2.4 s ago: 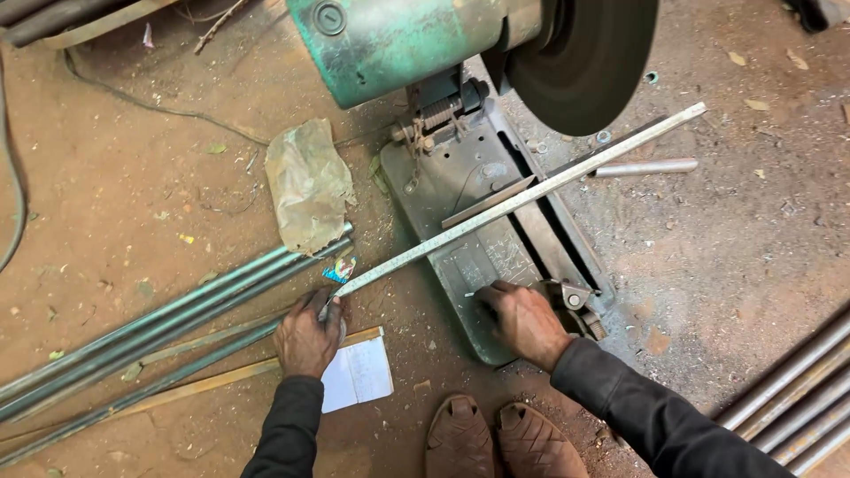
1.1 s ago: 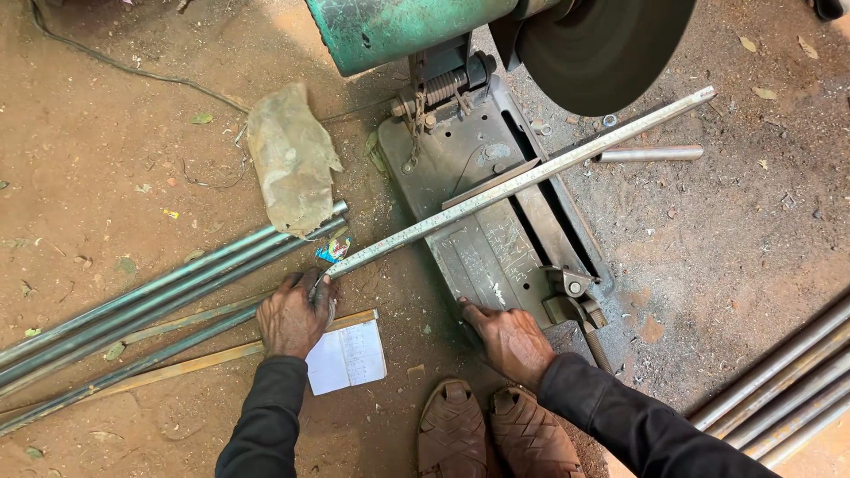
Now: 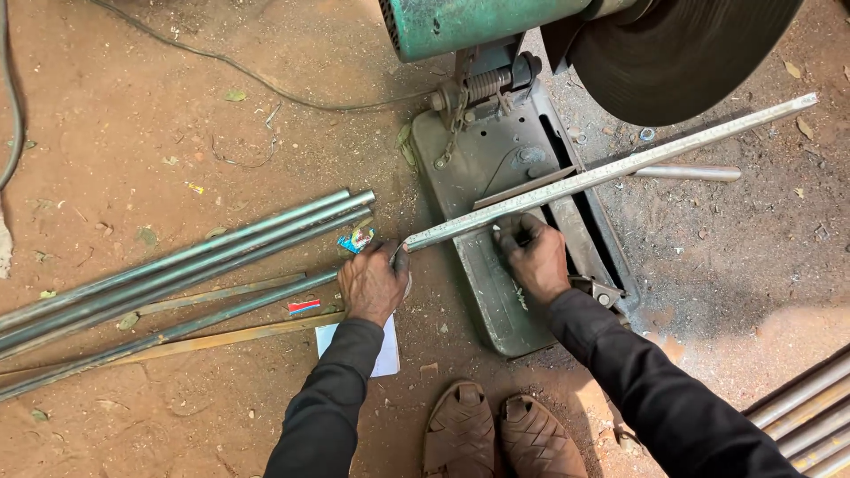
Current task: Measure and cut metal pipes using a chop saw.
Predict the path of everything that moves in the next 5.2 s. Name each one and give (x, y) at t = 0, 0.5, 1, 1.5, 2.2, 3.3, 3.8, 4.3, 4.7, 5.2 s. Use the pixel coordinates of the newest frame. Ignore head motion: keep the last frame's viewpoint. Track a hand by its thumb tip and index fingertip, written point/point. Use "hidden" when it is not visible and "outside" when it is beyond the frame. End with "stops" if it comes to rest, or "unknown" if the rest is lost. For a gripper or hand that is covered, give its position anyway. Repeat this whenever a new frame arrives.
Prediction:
green tape measure: (400, 274) (401, 274) (402, 275) (403, 277) (401, 277) (402, 290) (417, 292) (461, 339) (468, 343) (470, 349)
long steel pipe: (312, 281) (314, 279) (315, 277) (310, 281) (310, 283) (303, 317) (335, 300) stops
small white chalk piece: (497, 228) (488, 222) (477, 223) (476, 221) (482, 275) (489, 289) stops
left hand: (405, 248)/(396, 242) (403, 246)/(394, 242) (405, 246)/(394, 243) (405, 247)/(395, 243) (406, 247)/(396, 241) (406, 255)/(397, 248) (431, 272)/(420, 258) (485, 308)/(478, 298) (480, 301)/(467, 282) (473, 324)/(469, 281)
right hand: (504, 238)/(501, 231) (492, 229)/(496, 226) (482, 231)/(485, 227) (481, 235)/(483, 228) (496, 281)/(492, 270) unknown

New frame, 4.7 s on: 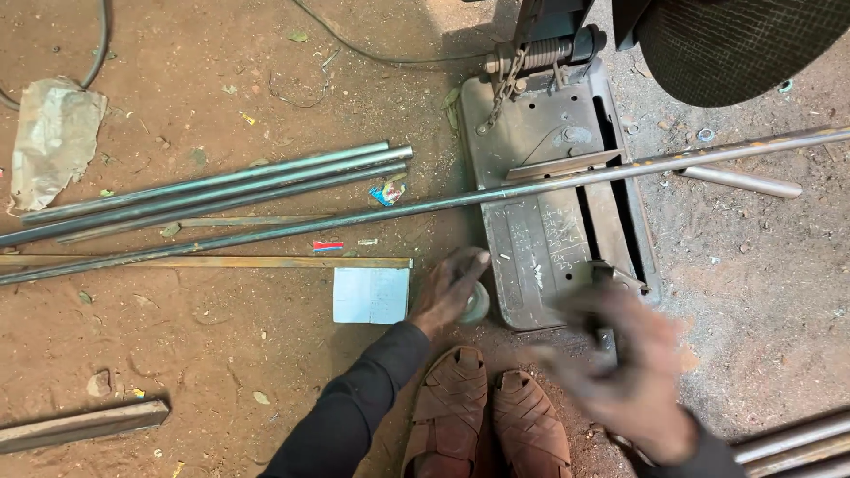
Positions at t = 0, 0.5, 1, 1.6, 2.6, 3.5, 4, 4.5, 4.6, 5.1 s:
long steel pipe: (359, 218) (359, 218) (359, 218) (360, 210) (390, 188) (401, 205) (388, 204) stops
green chop saw head with cutting disc: (664, 11) (664, 11) (664, 11) (664, 11) (664, 11) (672, 107) (654, 118) (646, 121) (643, 121) (640, 127)
left hand: (491, 266)/(483, 252) (481, 290)/(485, 249) (469, 337)/(474, 296) (306, 237)/(285, 222) (414, 210)/(385, 205) (415, 208)/(399, 200) (420, 210)/(394, 204) (415, 207)/(394, 202) (417, 210)/(393, 204) (422, 211)/(392, 206)
right hand: (558, 358)/(578, 315) (495, 337)/(496, 312) (491, 351)/(481, 305) (504, 361)/(500, 334) unknown

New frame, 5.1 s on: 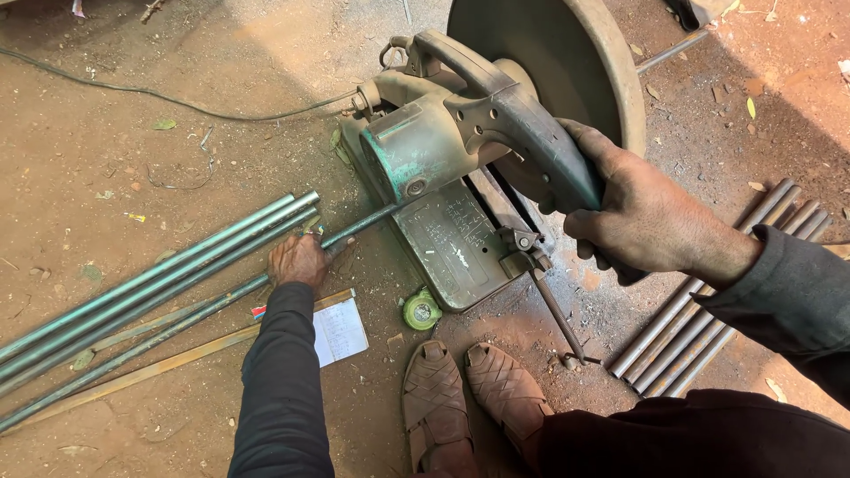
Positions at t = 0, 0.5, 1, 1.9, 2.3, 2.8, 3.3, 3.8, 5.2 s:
green chop saw head with cutting disc: (502, 117) (503, 116) (498, 119) (500, 121) (495, 124) (497, 129) (493, 133) (492, 139) outside
right hand: (566, 221)/(566, 125) (567, 227)/(569, 133) (558, 228)/(550, 131) (558, 233)/(553, 138) (559, 238)/(554, 152) (561, 246)/(554, 154) (563, 247)/(556, 157) (563, 263)/(559, 175) unknown

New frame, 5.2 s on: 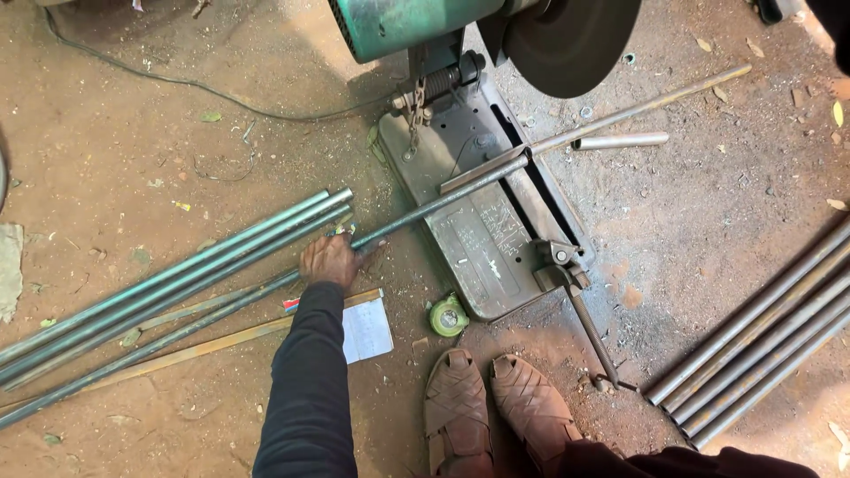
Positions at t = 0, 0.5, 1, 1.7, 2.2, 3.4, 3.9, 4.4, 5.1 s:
long steel pipe: (352, 246) (349, 252) (344, 255) (340, 260) (342, 255) (346, 251) hidden hidden (323, 279)
short steel pipe with rust marks: (640, 109) (640, 109) (663, 84) (663, 87) (690, 78) (716, 156) outside (831, 312) hidden
left hand: (378, 245)/(348, 242) (368, 252)/(338, 238) (353, 270)/(311, 242) (365, 280)/(317, 245) (363, 277)/(318, 243) (361, 274)/(317, 237) unknown

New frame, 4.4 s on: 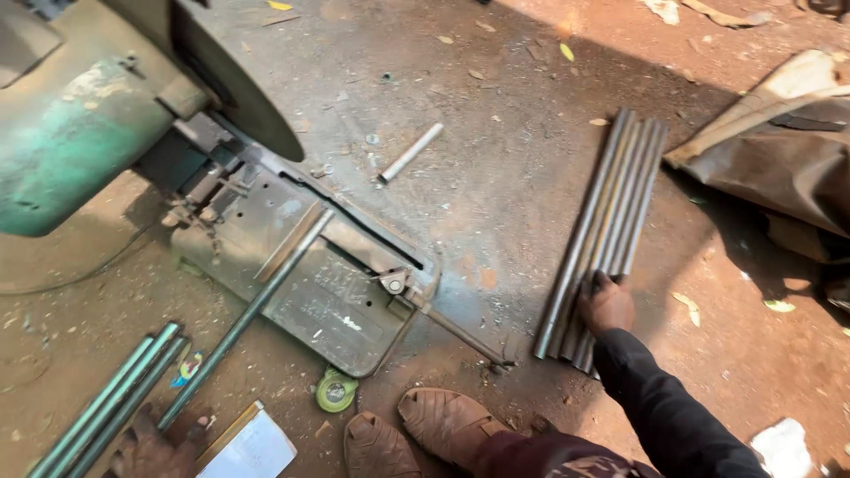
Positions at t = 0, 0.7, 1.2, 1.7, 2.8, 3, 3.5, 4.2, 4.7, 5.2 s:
green tape measure: (336, 390) (336, 390) (336, 390) (348, 389) (372, 429) outside outside outside outside (186, 470)
long steel pipe: hidden (163, 454) (198, 414) (191, 410) (191, 410) (191, 410) (191, 410) (240, 369) (212, 392) (202, 420)
right hand: (588, 286)/(600, 277) (620, 248)/(617, 242) (494, 293)/(487, 283) (408, 387)/(396, 382) (387, 390)/(389, 392) (414, 243)/(413, 251) (455, 148)/(445, 151) (376, 190)/(379, 205) (375, 188)/(379, 204) (373, 331)/(353, 327)

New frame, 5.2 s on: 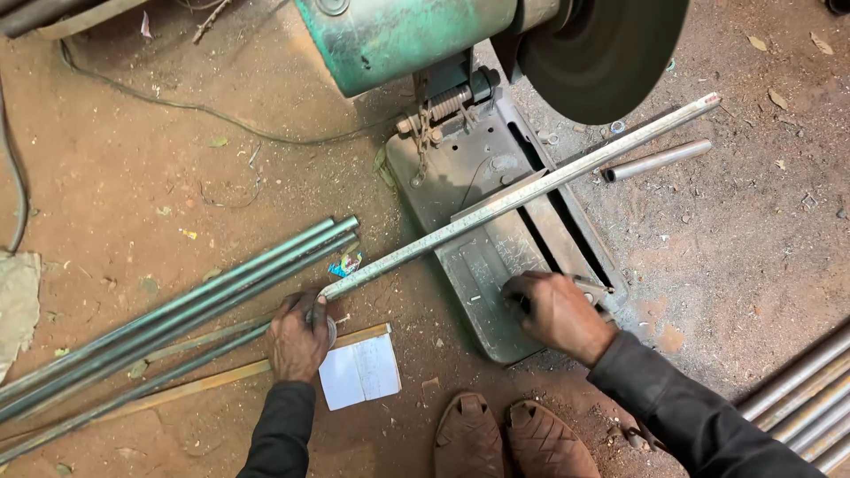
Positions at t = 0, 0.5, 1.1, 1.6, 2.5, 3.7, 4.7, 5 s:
green tape measure: (321, 327) (328, 325) (359, 303) (392, 294) (367, 301) (373, 299) stops
long steel pipe: (332, 292) (344, 291) (370, 279) (401, 270) (372, 266) (381, 265) (385, 272) (385, 273)
small white chalk piece: (474, 299) (474, 296) (454, 258) (472, 285) (480, 353) (480, 350) (438, 246) (435, 245)
left hand: (321, 298)/(319, 290) (324, 301)/(322, 291) (354, 290)/(351, 277) (387, 281)/(382, 267) (369, 276)/(363, 262) stops
right hand: (526, 305)/(508, 290) (480, 296)/(476, 281) (462, 266)/(469, 262) (482, 289)/(478, 282) (487, 361)/(483, 347) (487, 358)/(487, 348) (444, 251)/(447, 244) (440, 250)/(444, 244)

